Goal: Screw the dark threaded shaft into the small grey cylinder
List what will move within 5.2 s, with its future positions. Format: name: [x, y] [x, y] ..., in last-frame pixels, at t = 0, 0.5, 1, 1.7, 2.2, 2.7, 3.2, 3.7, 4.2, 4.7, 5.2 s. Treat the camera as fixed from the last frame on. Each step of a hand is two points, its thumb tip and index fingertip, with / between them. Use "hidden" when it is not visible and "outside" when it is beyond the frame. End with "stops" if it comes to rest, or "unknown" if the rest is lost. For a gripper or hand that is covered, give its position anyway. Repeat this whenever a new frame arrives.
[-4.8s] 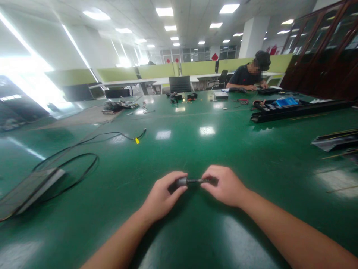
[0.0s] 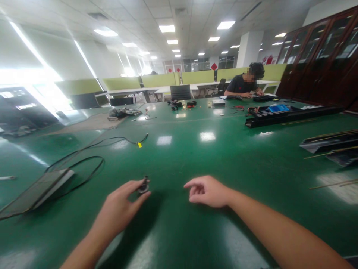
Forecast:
small grey cylinder with dark threaded shaft: [144, 187] [185, 184] stops
left hand: [149, 194]/[147, 185] [187, 189]/[189, 174] [188, 190]/[188, 183] [190, 191]/[190, 183] [190, 190]/[189, 182] stops
right hand: [190, 202]/[183, 190] [196, 187]/[190, 169] [196, 191]/[190, 183] [192, 190]/[190, 188] stops

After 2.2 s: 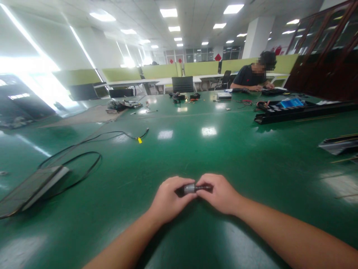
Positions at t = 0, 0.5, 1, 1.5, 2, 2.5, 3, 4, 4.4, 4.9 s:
left hand: [197, 194]/[195, 184] [196, 194]/[195, 184] [195, 195]/[194, 184] [195, 195]/[194, 184] [195, 194]/[194, 183] [195, 194]/[194, 183] [194, 193]/[193, 182] [192, 190]/[191, 179] stops

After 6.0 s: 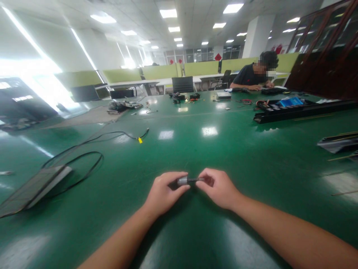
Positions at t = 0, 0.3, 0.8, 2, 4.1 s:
small grey cylinder with dark threaded shaft: [187, 181] [187, 181] [186, 180] [184, 180] outside
right hand: [199, 182]/[199, 184] [199, 183]/[199, 184] [200, 183]/[200, 183] [199, 182]/[200, 182] [193, 204]/[191, 197]

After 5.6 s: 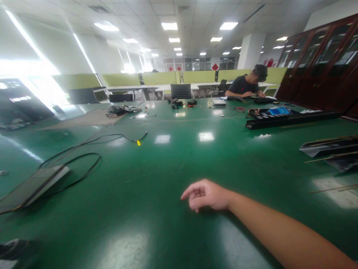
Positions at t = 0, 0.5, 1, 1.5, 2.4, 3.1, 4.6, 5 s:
small grey cylinder with dark threaded shaft: [9, 248] [110, 214] [156, 199] [183, 190] stops
right hand: [189, 209]/[182, 201] [189, 210]/[182, 201] [189, 210]/[183, 201] [199, 191]/[190, 175] [192, 193]/[188, 188] [190, 195]/[187, 192] stops

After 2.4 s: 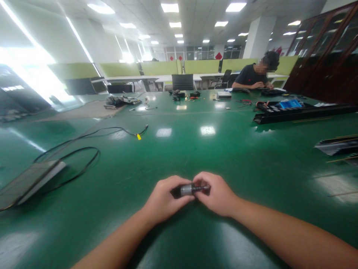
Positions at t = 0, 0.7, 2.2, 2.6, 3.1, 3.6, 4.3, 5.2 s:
small grey cylinder with dark threaded shaft: [191, 190] [191, 190] [189, 190] [189, 189] [188, 189] [188, 188] [186, 187] [185, 186]
left hand: [192, 198]/[192, 187] [193, 198]/[192, 186] [192, 196]/[190, 185] [190, 196]/[190, 185] [189, 196]/[189, 184] [189, 195]/[189, 183] [187, 193]/[187, 182] [185, 191]/[186, 180]

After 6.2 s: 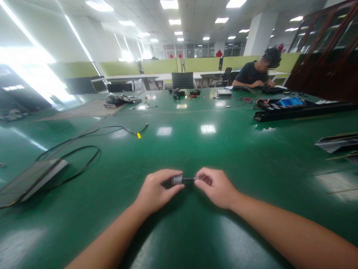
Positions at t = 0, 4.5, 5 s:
small grey cylinder with dark threaded shaft: [182, 179] outside hidden
right hand: [196, 182]/[196, 183] [192, 220]/[181, 215] [193, 225]/[181, 215]

